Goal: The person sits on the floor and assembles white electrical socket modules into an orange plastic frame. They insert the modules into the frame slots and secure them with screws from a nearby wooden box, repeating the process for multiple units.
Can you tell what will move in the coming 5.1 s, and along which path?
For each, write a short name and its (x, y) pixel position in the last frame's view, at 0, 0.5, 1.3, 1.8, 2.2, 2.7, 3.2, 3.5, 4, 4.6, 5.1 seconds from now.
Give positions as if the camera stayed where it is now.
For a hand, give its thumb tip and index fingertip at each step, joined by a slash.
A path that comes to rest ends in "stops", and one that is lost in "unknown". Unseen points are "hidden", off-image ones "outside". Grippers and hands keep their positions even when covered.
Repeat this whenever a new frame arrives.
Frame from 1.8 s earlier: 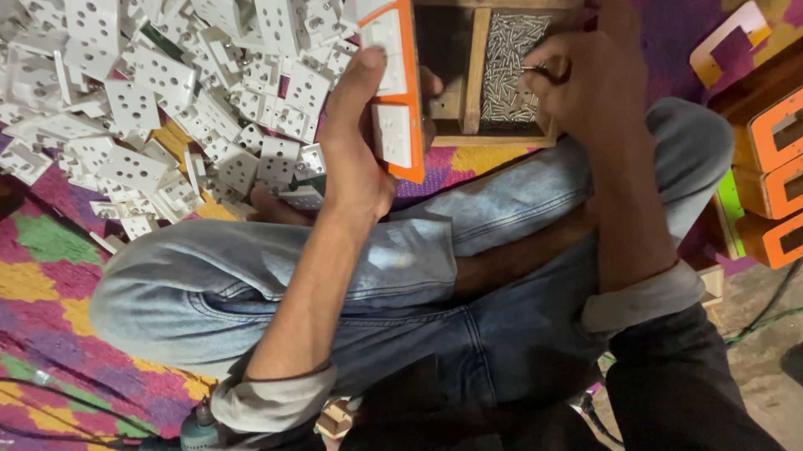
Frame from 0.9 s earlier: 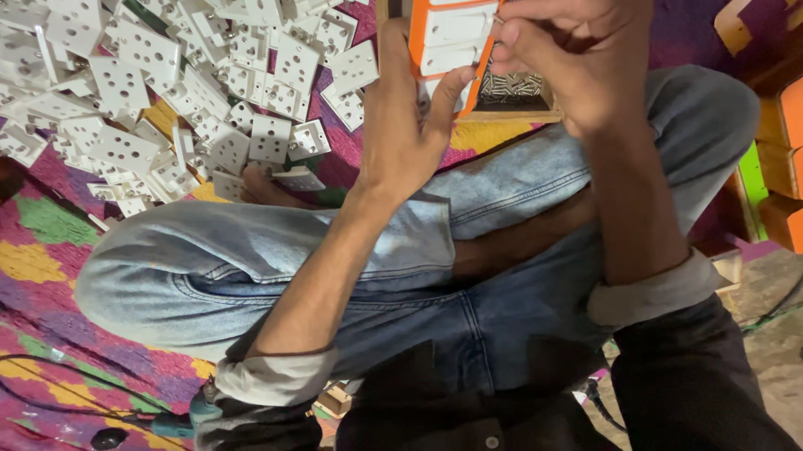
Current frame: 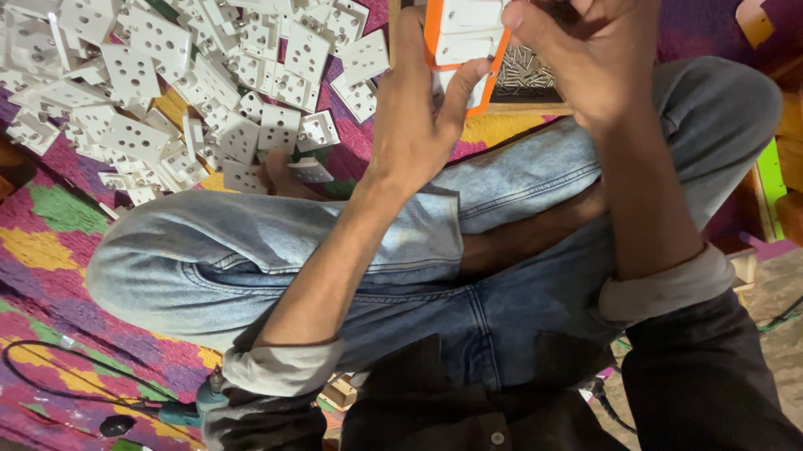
orange frame with white socket modules: (464, 35) (469, 50) (418, 90) (421, 94) (441, 93) (452, 94) (453, 98) (453, 96) (456, 95) (439, 94) (436, 76)
left hand: (481, 65)/(438, 23) (498, 60)/(441, 3) (395, 34)/(437, 51) (397, 34)/(443, 61) (428, 41)/(473, 81) (437, 56)/(470, 77) (441, 53)/(478, 78) (438, 42)/(478, 77) (444, 51)/(480, 75) (421, 40)/(450, 52) (408, 41)/(421, 49)
right hand: (512, 14)/(522, 18) (512, 28)/(526, 36) (529, 72)/(524, 52) (535, 57)/(531, 50) (496, 64)/(497, 57) (488, 60)/(490, 62) (505, 74)/(502, 54) (493, 72)/(497, 54) (513, 73)/(509, 54) (549, 37)/(559, 27) (526, 65)/(535, 44)

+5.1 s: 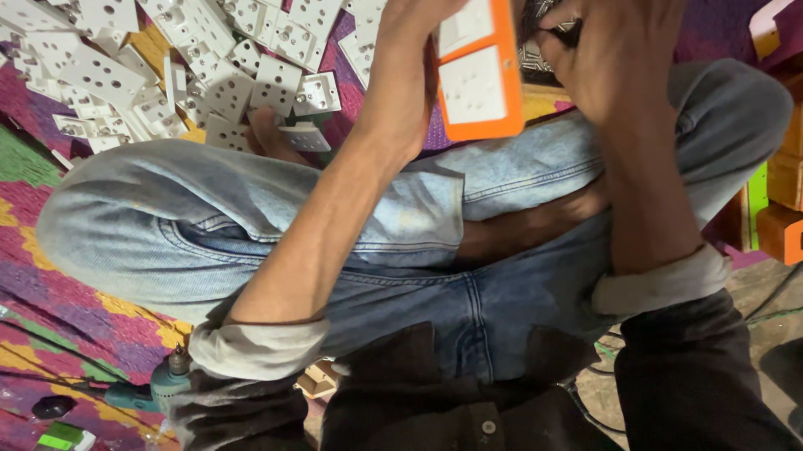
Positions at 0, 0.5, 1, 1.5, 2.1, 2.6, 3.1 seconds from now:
orange frame with white socket modules: (477, 44) (485, 24) (496, 35) (501, 35) (504, 48) (499, 44) (450, 30)
left hand: (454, 0)/(464, 13) (455, 3)/(460, 19) (504, 7)/outside (526, 31)/(479, 27) (522, 29)/(491, 31) (507, 17)/(491, 35) outside
right hand: (553, 52)/(566, 30) (547, 39)/(576, 10) (568, 22)/(573, 27) (555, 32)/(568, 45) (556, 28)/(582, 40) (540, 26)/(538, 26) (618, 19)/(632, 22)

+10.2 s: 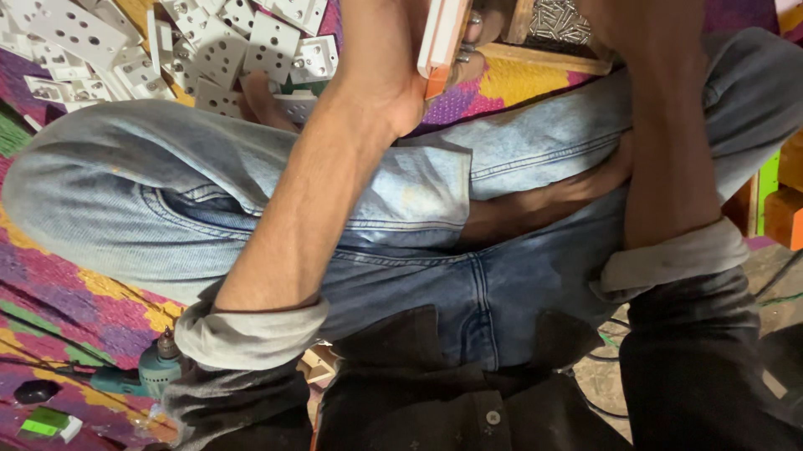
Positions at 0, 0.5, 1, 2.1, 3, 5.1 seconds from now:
orange frame with white socket modules: (443, 31) (468, 40) (491, 47) (473, 46) (481, 47) (486, 7)
left hand: outside outside/(501, 7) outside/(518, 29) outside/(509, 13) outside/(505, 12) outside

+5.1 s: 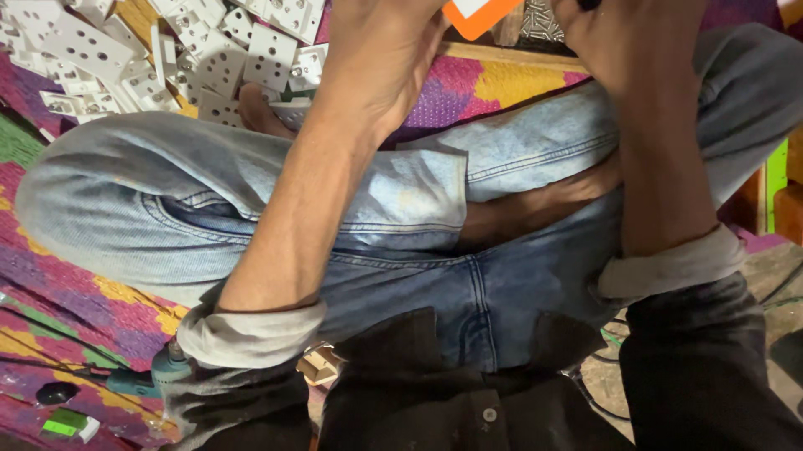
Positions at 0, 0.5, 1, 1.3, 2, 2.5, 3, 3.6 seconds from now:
orange frame with white socket modules: (479, 10) (481, 9) (490, 12) (501, 14) (495, 17) (510, 14) outside outside
left hand: outside outside/(452, 4) outside/(460, 11) outside/(473, 6) outside/(471, 5) outside/(482, 14) unknown

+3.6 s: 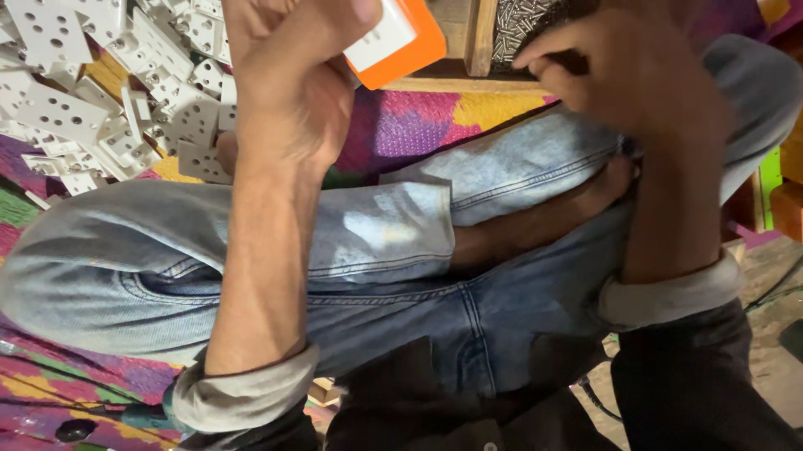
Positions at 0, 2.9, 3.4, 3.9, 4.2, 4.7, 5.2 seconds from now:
orange frame with white socket modules: (389, 28) hidden hidden (412, 74) (463, 87) (474, 95) (461, 83)

